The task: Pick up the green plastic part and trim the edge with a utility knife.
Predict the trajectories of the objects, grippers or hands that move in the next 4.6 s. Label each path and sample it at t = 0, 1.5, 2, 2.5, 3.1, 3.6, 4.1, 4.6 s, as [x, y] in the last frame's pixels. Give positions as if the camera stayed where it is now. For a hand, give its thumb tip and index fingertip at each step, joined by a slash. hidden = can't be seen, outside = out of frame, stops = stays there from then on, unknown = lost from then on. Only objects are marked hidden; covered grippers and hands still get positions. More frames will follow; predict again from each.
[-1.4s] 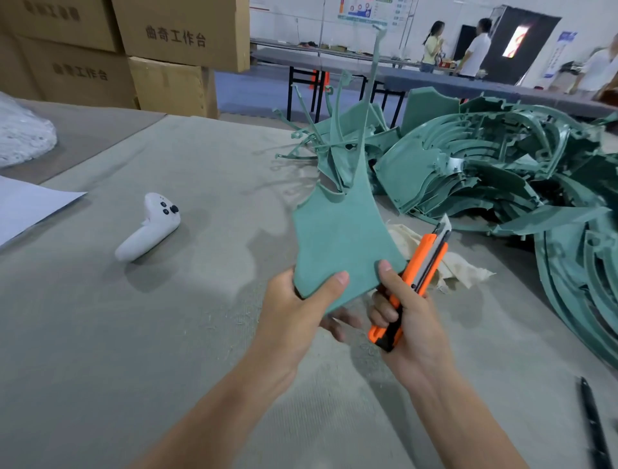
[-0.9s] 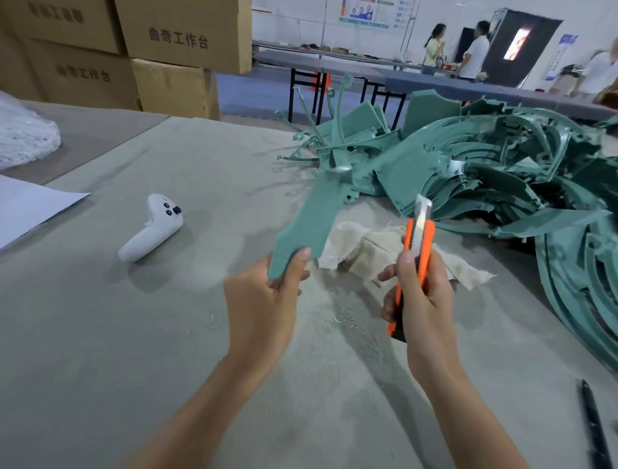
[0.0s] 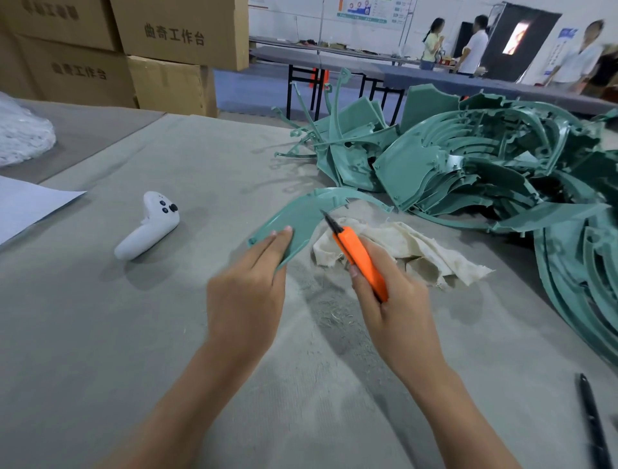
orange utility knife: [361, 260] [371, 253] [400, 240] [367, 256] [371, 255] [387, 249] [348, 272] [417, 242]
left hand: [277, 254]/[283, 230] [275, 258]/[283, 231] [273, 258]/[280, 231] [274, 257]/[283, 232] [275, 257]/[284, 233] [275, 262]/[284, 234] [265, 255]/[273, 230] [280, 237]/[284, 254]
right hand: [352, 268]/[351, 237] [362, 262]/[351, 241] [389, 247]/[384, 240] [357, 263]/[357, 234] [363, 264]/[354, 242] [379, 255]/[375, 236] [344, 278]/[333, 252] [407, 246]/[399, 245]

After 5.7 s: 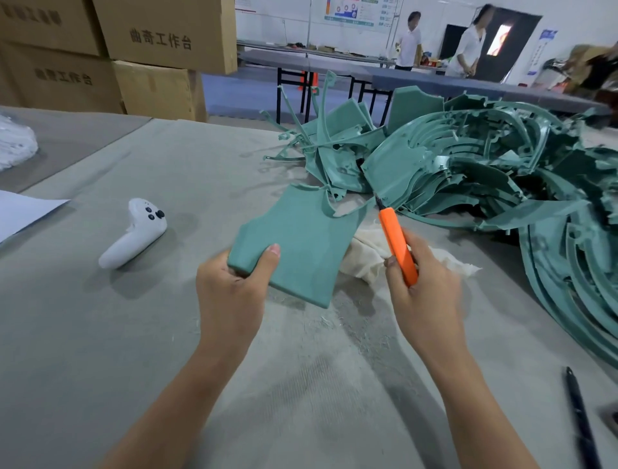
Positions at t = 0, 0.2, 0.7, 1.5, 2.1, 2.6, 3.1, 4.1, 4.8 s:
green plastic part: [304, 238] [301, 239] [296, 234] [294, 227] [290, 226] [291, 229] [292, 230] [287, 238] [278, 242]
orange utility knife: [398, 244] [396, 245] [369, 255] [384, 249] [365, 255] [371, 249] [377, 250] [417, 238] [415, 235]
left hand: [274, 246]/[248, 282] [269, 245]/[260, 273] [268, 239]/[252, 274] [271, 242]/[248, 288] [267, 240]/[244, 286] [268, 242]/[241, 289] [269, 243]/[244, 288] [242, 234]/[241, 248] [243, 229]/[235, 267]
right hand: [392, 258]/[394, 230] [388, 260]/[389, 233] [368, 274]/[357, 247] [380, 267]/[368, 254] [366, 273]/[349, 251] [372, 268]/[359, 248] [378, 269]/[365, 256] [404, 254]/[399, 230] [407, 253]/[411, 217]

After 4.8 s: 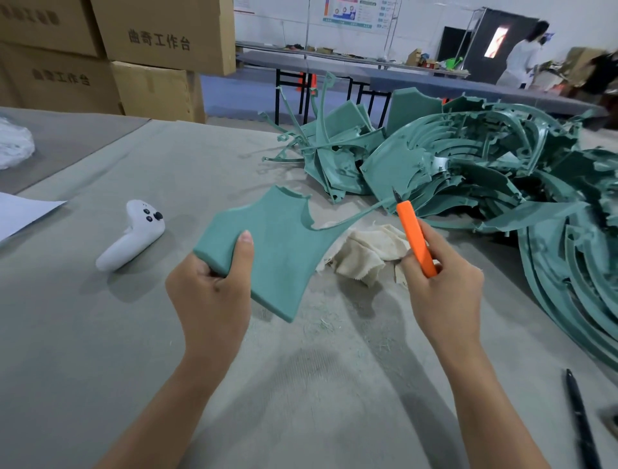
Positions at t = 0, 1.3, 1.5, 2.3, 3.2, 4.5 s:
orange utility knife: [415, 237] [407, 241] [420, 243] [427, 240] [394, 252] [355, 264]
left hand: [243, 232]/[234, 269] [245, 232]/[234, 273] [253, 235]/[239, 277] [252, 235]/[242, 267] [238, 230]/[246, 245] [241, 232]/[236, 257]
right hand: [408, 255]/[411, 218] [400, 257]/[394, 234] [413, 260]/[405, 248] [417, 253]/[414, 234] [386, 267]/[381, 244] [350, 285]/[338, 266]

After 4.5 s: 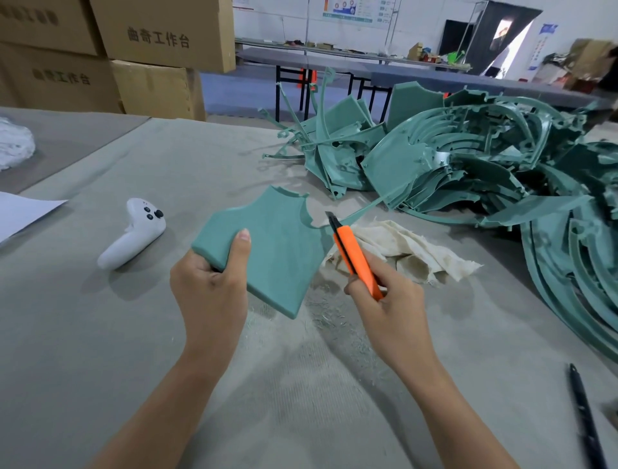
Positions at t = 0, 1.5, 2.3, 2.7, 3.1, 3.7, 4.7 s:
green plastic part: [277, 246] [286, 242] [302, 204] [295, 216] [308, 221] [302, 225] [302, 226]
orange utility knife: [356, 260] [366, 273] [399, 259] [385, 254] [367, 257] [352, 258] [350, 261]
left hand: [240, 229]/[236, 254] [259, 239]/[242, 287] [260, 253]/[267, 226] [269, 239]/[267, 276] [282, 249]/[285, 265] [279, 249]/[280, 268] [277, 253]/[276, 259]
right hand: [351, 282]/[338, 263] [353, 268]/[331, 254] [382, 262]/[379, 269] [375, 264]/[363, 268] [356, 269]/[348, 265] [343, 278]/[336, 272] [341, 282]/[334, 273]

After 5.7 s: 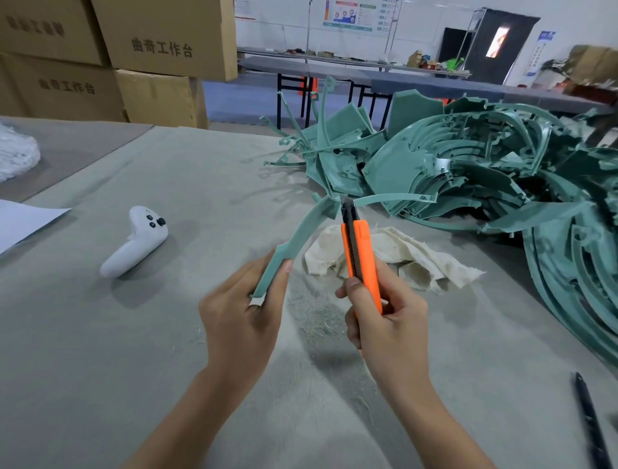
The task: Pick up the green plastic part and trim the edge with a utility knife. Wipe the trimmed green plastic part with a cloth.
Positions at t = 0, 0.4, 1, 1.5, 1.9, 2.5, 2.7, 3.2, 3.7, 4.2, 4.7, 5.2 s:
green plastic part: [304, 230] [304, 232] [289, 227] [277, 226] [285, 226] [281, 228] [268, 218] [240, 246] [251, 256] [269, 289] [279, 314] [282, 322]
orange utility knife: [360, 265] [357, 265] hidden [327, 293] [332, 283] [326, 291] hidden [500, 326] [474, 382] stops
off-white cloth: [398, 253] [398, 253] [398, 253] [398, 253] [398, 253] [398, 253] [398, 253] [398, 253] [400, 252] [384, 214] [328, 300] [331, 312]
left hand: [279, 258]/[278, 266] [280, 261]/[279, 264] [260, 265]/[267, 244] [249, 263]/[256, 239] [253, 266]/[263, 239] [252, 264]/[260, 238] [244, 246]/[250, 252] [209, 245]/[204, 244] [217, 246]/[215, 248] [245, 246]/[254, 254] [267, 260]/[274, 264] [275, 262]/[279, 267]
right hand: [350, 281]/[342, 266] [348, 281]/[340, 262] [358, 286]/[352, 242] [345, 308]/[325, 263] [350, 295]/[332, 258] [342, 303]/[321, 274] [357, 287]/[353, 245] [485, 346]/[504, 333] [342, 264]/[329, 238] [413, 133]/[405, 146] [266, 211]/[270, 232] [299, 252]/[289, 213]

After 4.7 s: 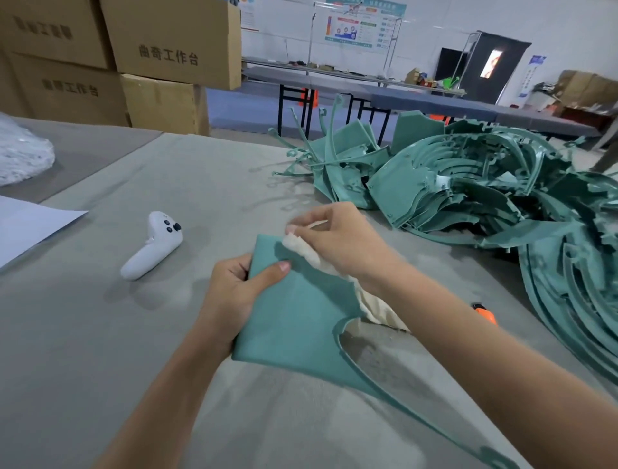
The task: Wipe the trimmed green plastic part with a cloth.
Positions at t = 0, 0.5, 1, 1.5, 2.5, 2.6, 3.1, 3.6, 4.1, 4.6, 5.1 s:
green plastic part: [297, 317] [300, 325] [297, 332] [300, 309] [281, 291] [285, 284] [284, 276] [284, 283] [283, 285] [287, 279] [278, 281]
off-white cloth: [372, 302] [374, 312] [369, 315] [387, 311] [380, 302] [388, 300] [401, 308] [410, 310] [414, 310] [406, 311] [367, 283]
left hand: [288, 267]/[293, 271] [296, 269]/[298, 274] [297, 282]/[299, 290] [283, 263]/[290, 268] [259, 249]/[265, 258] [259, 246]/[262, 258] [258, 246]/[237, 292] [258, 247]/[243, 287] [255, 245]/[246, 284] [250, 248]/[257, 278] [239, 243]/[233, 282]
right hand: [286, 221]/[289, 241] [315, 260]/[305, 223] [354, 287]/[329, 217] [368, 239]/[361, 231] [381, 285]/[365, 264] [389, 260]/[384, 259] [322, 241]/[328, 227] [323, 290]/[321, 228] [317, 292]/[327, 230] [319, 256]/[346, 220] [374, 251]/[380, 227]

